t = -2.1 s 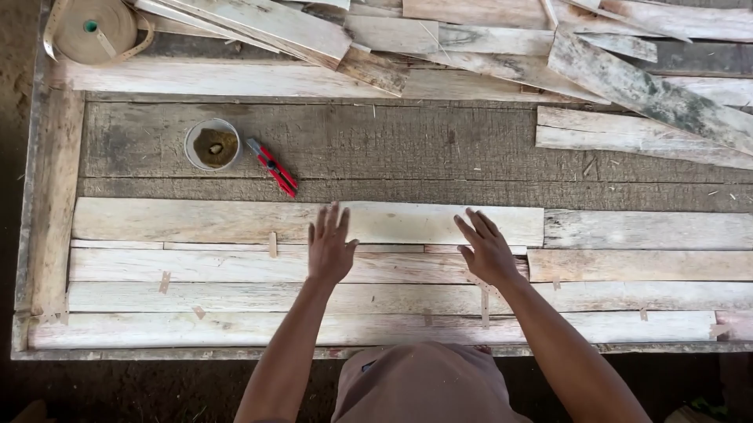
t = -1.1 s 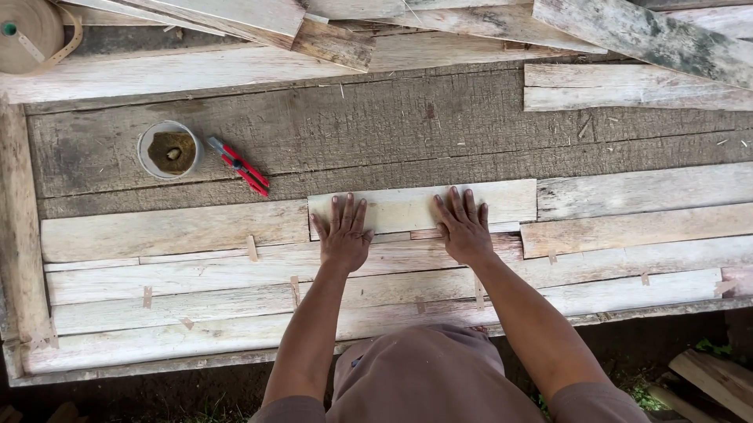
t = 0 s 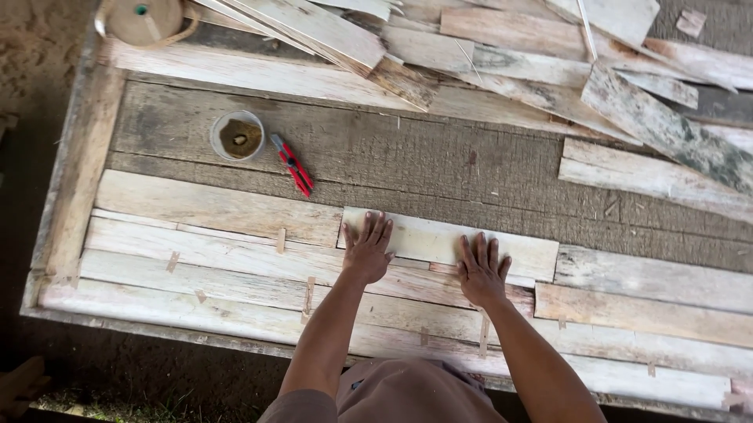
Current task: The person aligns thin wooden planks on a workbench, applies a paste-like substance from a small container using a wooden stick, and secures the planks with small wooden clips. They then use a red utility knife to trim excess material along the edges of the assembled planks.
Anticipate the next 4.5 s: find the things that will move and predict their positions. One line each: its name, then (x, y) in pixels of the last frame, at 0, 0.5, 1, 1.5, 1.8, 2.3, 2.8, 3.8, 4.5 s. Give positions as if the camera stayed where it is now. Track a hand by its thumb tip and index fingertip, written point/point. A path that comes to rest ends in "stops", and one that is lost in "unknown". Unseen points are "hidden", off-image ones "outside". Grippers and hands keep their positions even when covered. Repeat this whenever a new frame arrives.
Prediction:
small scrap of brown tape: (281, 240) (281, 240) (281, 240) (281, 240) (272, 239) (277, 235) (243, 154) outside hidden
left hand: (393, 253)/(390, 222) (351, 279)/(341, 249) (225, 247)/(226, 222) (232, 253)/(244, 228) (230, 253)/(243, 227) (224, 250)/(239, 226) (199, 235)/(216, 218) (92, 49)/(88, 37) (93, 12)/(101, 18)
right hand: (458, 259)/(462, 237) (446, 256)/(457, 227) (294, 264)/(293, 236) (273, 243)/(283, 226) (275, 240)/(278, 238) (275, 239)/(282, 233) (266, 234)/(270, 231) outside (111, 1)/(123, 11)

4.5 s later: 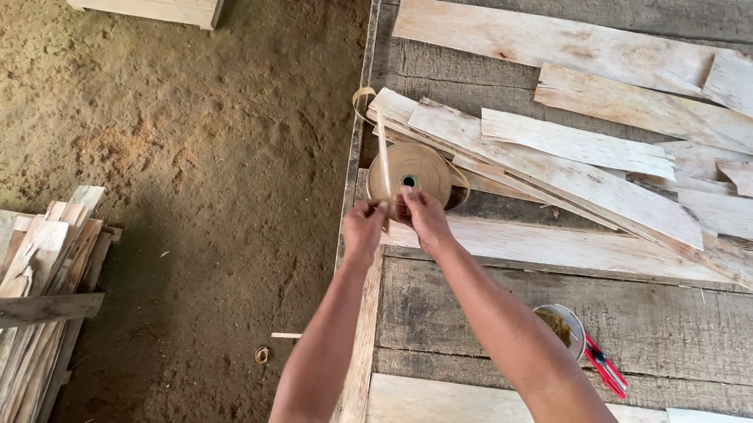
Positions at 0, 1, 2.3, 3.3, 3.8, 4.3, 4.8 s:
long strip of brown paper tape: hidden (442, 219) (485, 388) (563, 401) (558, 367) (550, 353) (545, 351)
left hand: (388, 205)/(388, 207) (435, 222)/(431, 220) (480, 371)/(485, 382) (561, 394)/(546, 394) (548, 352)/(542, 353) (538, 342)/(510, 328) (548, 341)/(509, 317)
right hand: (406, 190)/(403, 194) (451, 224)/(443, 229) (488, 395)/(493, 390) (584, 422)/(585, 420) (575, 402)/(574, 397) (566, 384)/(561, 379) (560, 382)/(555, 376)

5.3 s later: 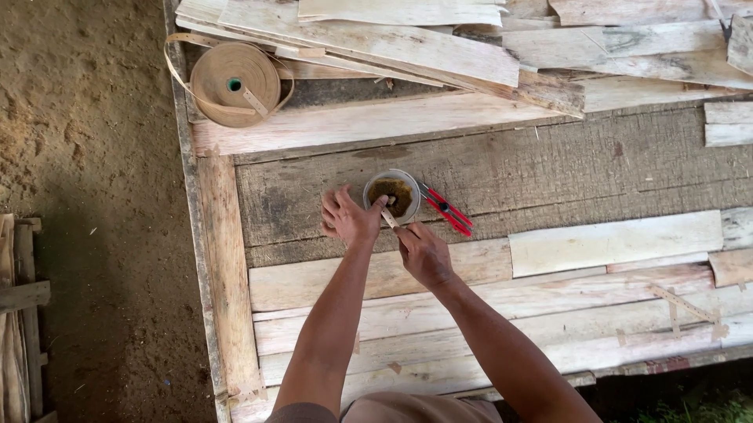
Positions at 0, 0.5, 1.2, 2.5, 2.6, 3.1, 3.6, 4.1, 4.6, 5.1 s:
long strip of brown paper tape: (389, 217) (442, 272) (431, 331) (339, 321) (339, 321) (340, 324) (339, 332) (340, 340) (345, 348) (363, 313)
left hand: (383, 198)/(348, 189) (333, 237)/(332, 230) (416, 307)/(415, 308) (325, 317)/(336, 288) (325, 317)/(337, 290) (329, 339)/(342, 313) (333, 348)/(343, 314) (326, 368)/(344, 321) (323, 366)/(345, 321) (334, 353)/(338, 304)
right hand: (401, 238)/(394, 232) (455, 299)/(449, 290) (436, 353)/(434, 347) (342, 341)/(342, 344) (342, 339)/(342, 343) (346, 334)/(346, 339) (343, 342)/(344, 348) (344, 347)/(344, 352) (345, 354)/(345, 364) (348, 330)/(364, 325)

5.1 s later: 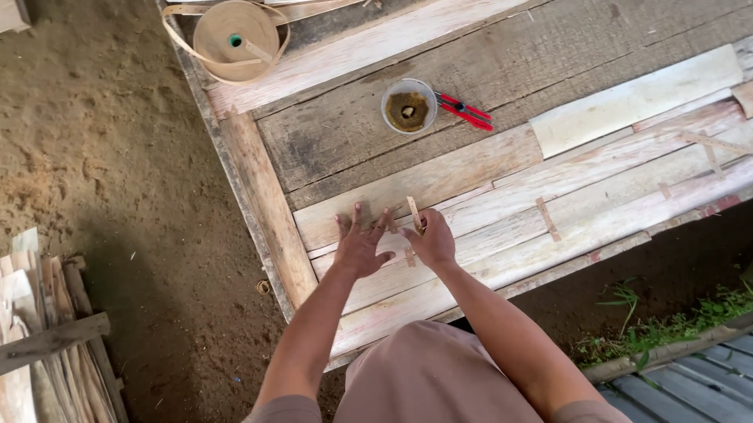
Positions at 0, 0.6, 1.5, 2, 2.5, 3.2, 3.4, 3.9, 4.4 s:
long strip of brown paper tape: (414, 213) (406, 201) (401, 191) (424, 196) (423, 232) (468, 164) (455, 135) (423, 102) (433, 107)
left hand: (397, 255)/(389, 211) (389, 230)/(367, 197) (387, 227)/(366, 193) (376, 223)/(359, 192) (419, 224)/(416, 220) (448, 154)/(446, 156) (432, 128)/(407, 121) (450, 131)/(435, 94) (447, 125)/(429, 93)
right hand: (404, 231)/(418, 224) (392, 221)/(411, 210) (381, 210)/(406, 202) (422, 202)/(422, 204) (429, 239)/(428, 238) (488, 168)/(487, 172) (475, 139)/(477, 144) (440, 113)/(441, 121) (440, 111)/(440, 117)

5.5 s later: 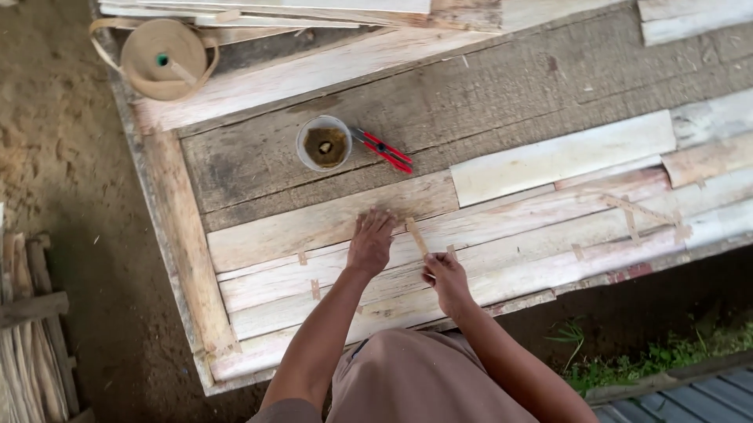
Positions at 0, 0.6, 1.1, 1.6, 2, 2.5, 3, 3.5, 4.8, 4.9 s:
long strip of brown paper tape: (416, 237) (413, 244) (413, 245) (413, 250) (414, 253) (444, 239) (438, 213) (434, 207) (583, 187) (582, 188)
left hand: (391, 239)/(396, 219) (378, 253)/(408, 230) (394, 254)/(411, 233) (406, 269)/(414, 236) (402, 278)/(413, 236) (401, 281)/(416, 237) (400, 289)/(413, 243) (403, 289)/(412, 244) (528, 223)/(531, 193) (545, 221)/(545, 190)
right hand: (426, 254)/(427, 259) (418, 256)/(418, 261) (418, 258)/(416, 264) (415, 261)/(414, 267) (419, 262)/(420, 267) (435, 245)/(448, 244) (411, 238)/(437, 215) (405, 228)/(441, 211) (582, 198)/(587, 180) (583, 199)/(585, 181)

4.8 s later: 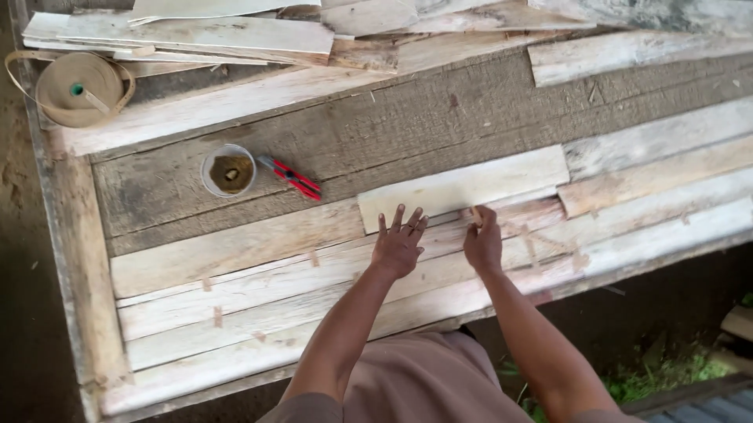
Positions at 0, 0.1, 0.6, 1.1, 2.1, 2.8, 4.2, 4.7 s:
long strip of brown paper tape: (474, 215) (475, 216) (462, 217) (459, 199) (463, 198) (327, 231) (222, 179) (230, 187)
left hand: (422, 248)/(425, 220) (437, 247)/(439, 217) (453, 253)/(450, 223) (447, 254)/(445, 220) (444, 248)/(439, 224) (313, 222)/(310, 221) (223, 174)/(197, 172) (227, 176)/(198, 176)
right hand: (474, 225)/(477, 208) (476, 226)/(478, 209) (479, 234)/(471, 216) (461, 211)/(456, 194) (458, 205)/(462, 190) (330, 232)/(333, 223) (227, 187)/(233, 196) (230, 192)/(232, 200)

